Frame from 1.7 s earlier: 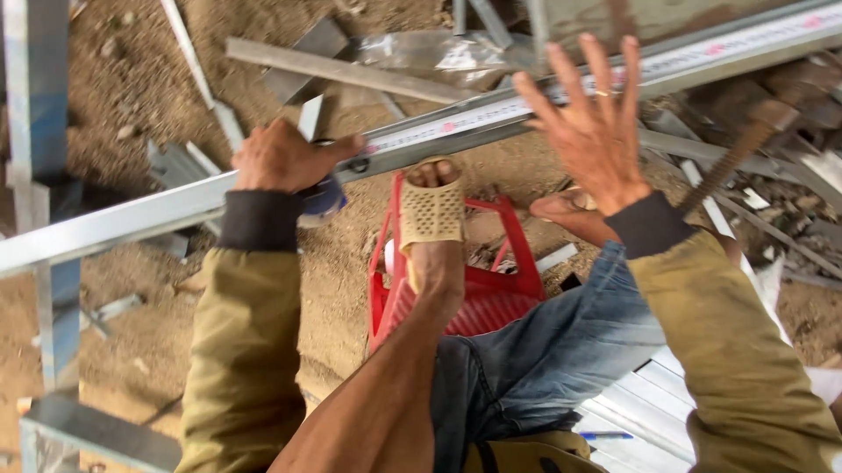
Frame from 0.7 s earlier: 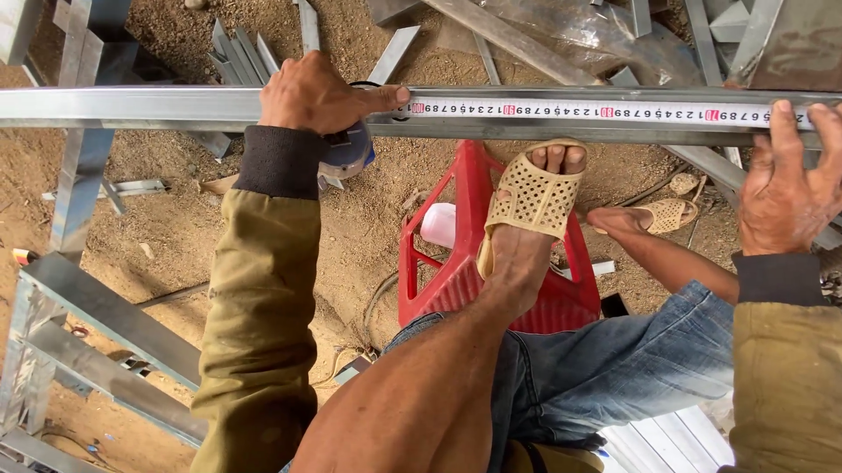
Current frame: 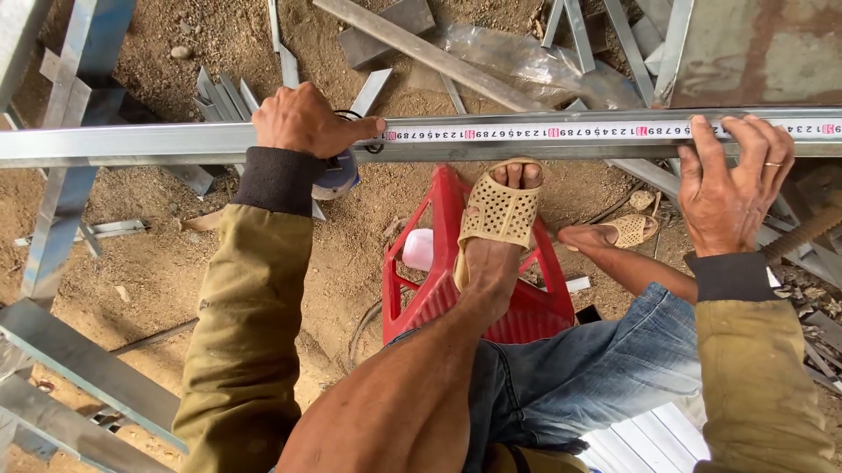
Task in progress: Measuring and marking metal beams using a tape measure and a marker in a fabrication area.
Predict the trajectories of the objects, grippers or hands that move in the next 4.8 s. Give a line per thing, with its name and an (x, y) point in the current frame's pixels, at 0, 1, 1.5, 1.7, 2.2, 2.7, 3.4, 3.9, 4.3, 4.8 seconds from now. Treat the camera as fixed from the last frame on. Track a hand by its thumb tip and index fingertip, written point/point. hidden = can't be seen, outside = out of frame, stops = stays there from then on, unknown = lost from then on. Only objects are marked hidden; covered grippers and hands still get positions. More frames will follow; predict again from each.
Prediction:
blue and silver tape measure: (335, 173) (350, 169) (356, 167) (350, 167) (369, 173) (363, 195) (396, 286) (398, 291) (381, 292) (417, 305)
left hand: (387, 125)/(318, 137) (379, 120)/(331, 123) (394, 121)/(331, 120) (394, 122)/(328, 112) (394, 113)/(341, 122) (395, 140)/(349, 144) (447, 241)/(389, 255) (449, 249)/(394, 261) (442, 263)/(390, 254) (490, 258)/(450, 249)
right hand: (680, 144)/(697, 120) (685, 149)/(710, 123) (497, 136)/(503, 109) (412, 131)/(421, 124) (407, 108)/(416, 114) (403, 113)/(420, 123) (402, 108)/(411, 119) (406, 131)/(428, 149) (534, 290)/(538, 250) (577, 346)/(602, 272)

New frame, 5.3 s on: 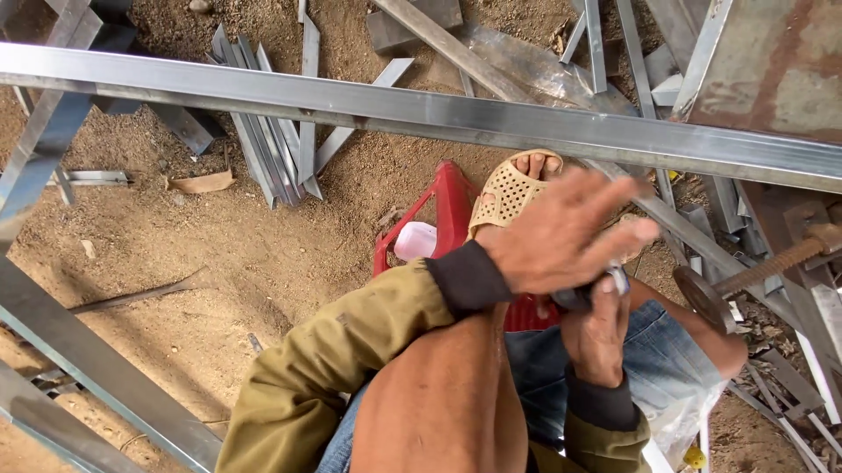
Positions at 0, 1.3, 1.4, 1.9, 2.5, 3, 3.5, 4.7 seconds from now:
blue and silver tape measure: (588, 289) (629, 355) (630, 359) (613, 361) (617, 380) (606, 376) (639, 461) (551, 458)
long galvanized square metal beam: (441, 117) (536, 129) (539, 130) (583, 130) (546, 108) (589, 120) (630, 118) (679, 77)
left hand: (634, 229)/(634, 195) (426, 134)/(404, 74) (409, 132)/(380, 88) (552, 146)/(559, 70) (472, 127)/(448, 90) (604, 136)/(606, 39) (696, 161)/(714, 56) (630, 117)/(605, 65)
right hand: (612, 281)/(593, 250) (660, 360)/(617, 360) (664, 364)/(619, 362) (666, 366)/(618, 366) (683, 392)/(632, 389) (677, 393)/(628, 386) outside/(665, 458) outside/(564, 472)

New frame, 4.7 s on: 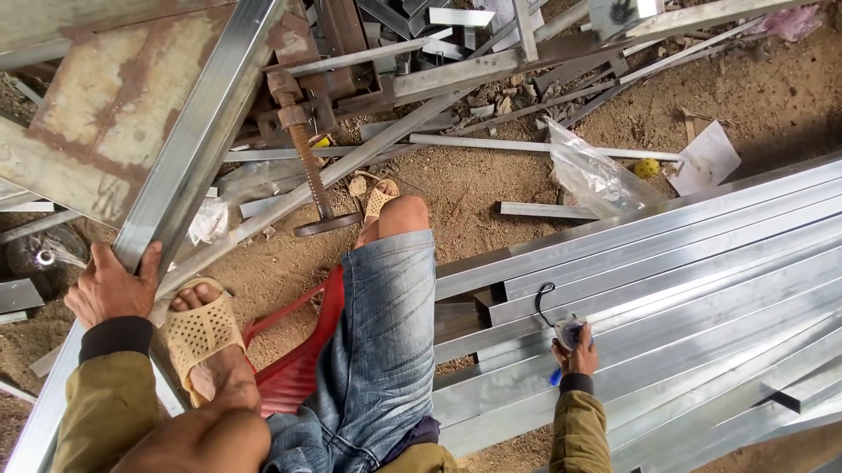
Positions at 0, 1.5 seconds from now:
blue and silver tape measure: (570, 334) (494, 311)
long galvanized square metal beam: (178, 171) (197, 200)
left hand: (156, 245)/(103, 257) (176, 252)/(129, 260)
right hand: (589, 325)/(580, 332) (559, 122)/(565, 119)

